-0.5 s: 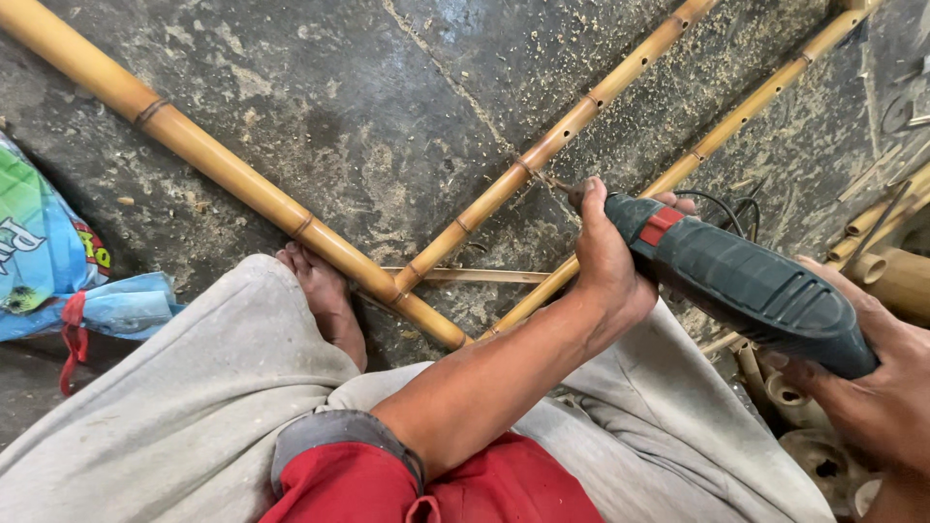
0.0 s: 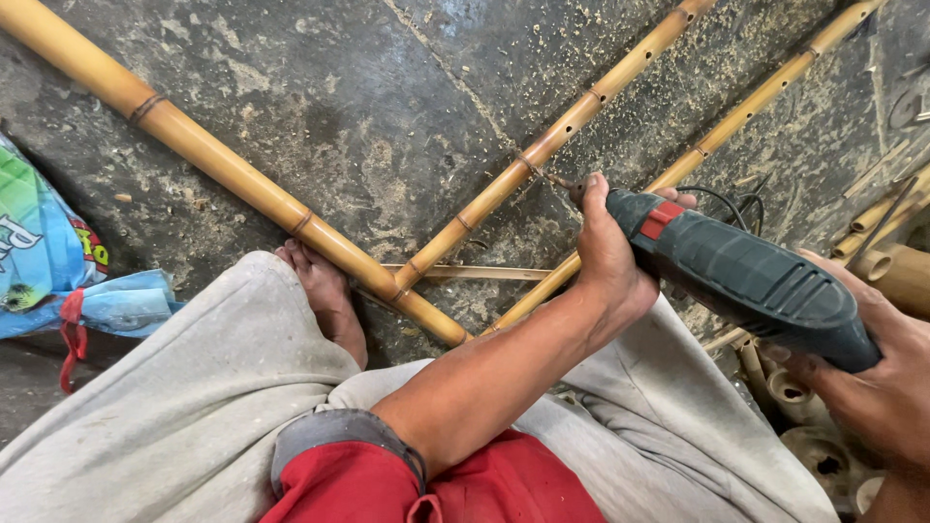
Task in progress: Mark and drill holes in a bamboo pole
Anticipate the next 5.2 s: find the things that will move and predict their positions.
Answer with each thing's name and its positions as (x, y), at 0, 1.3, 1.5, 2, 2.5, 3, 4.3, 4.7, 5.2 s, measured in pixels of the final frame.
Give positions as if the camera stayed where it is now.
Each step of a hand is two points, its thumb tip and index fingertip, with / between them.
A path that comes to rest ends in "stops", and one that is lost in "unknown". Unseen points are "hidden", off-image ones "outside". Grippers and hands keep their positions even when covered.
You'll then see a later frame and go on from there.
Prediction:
dark teal electric drill: (741, 276) (705, 267) (707, 261) (717, 250) (707, 259) (680, 256) (879, 321) (906, 312) (888, 302)
left hand: (595, 174)/(665, 195) (609, 182)/(661, 199) (604, 174)/(658, 192) (606, 168)/(663, 185) (605, 171)/(659, 195) (585, 176)/(641, 195) (839, 231)/(851, 243) (790, 201)/(865, 233) (775, 199)/(809, 225)
right hand: (770, 341)/(808, 254) (733, 367)/(781, 300) (737, 358)/(782, 289) (746, 341)/(789, 282) (749, 351)/(772, 259) (709, 334)/(730, 236) (879, 412)/outside (908, 379)/outside (876, 364)/(896, 379)

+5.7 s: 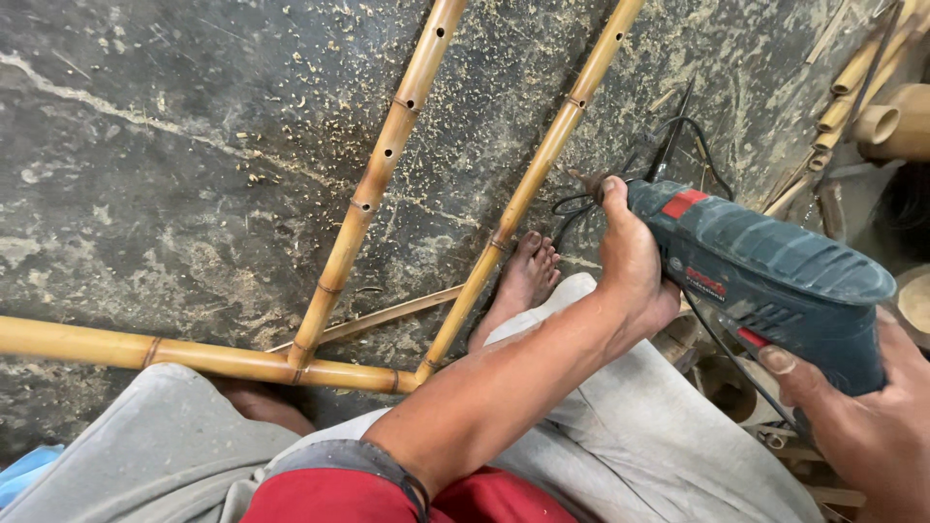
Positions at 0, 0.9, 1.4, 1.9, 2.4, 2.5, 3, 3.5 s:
dark teal electric drill: (760, 269) (749, 265) (733, 257) (743, 252) (750, 268) (762, 289) (677, 331) (711, 346)
left hand: (606, 178)/(664, 200) (605, 166)/(663, 194) (642, 166)/(663, 187) (652, 162)/(679, 190) (641, 167)/(680, 203) (593, 181)/(704, 201) (540, 225)/(628, 249) (587, 235)/(661, 263)
right hand: (771, 346)/(799, 328) (760, 346)/(796, 314) (745, 340)/(797, 305) (754, 334)/(782, 317) (762, 352)/(787, 351) (771, 374)/(820, 340) (720, 429)/(749, 328) (729, 431)/(784, 382)

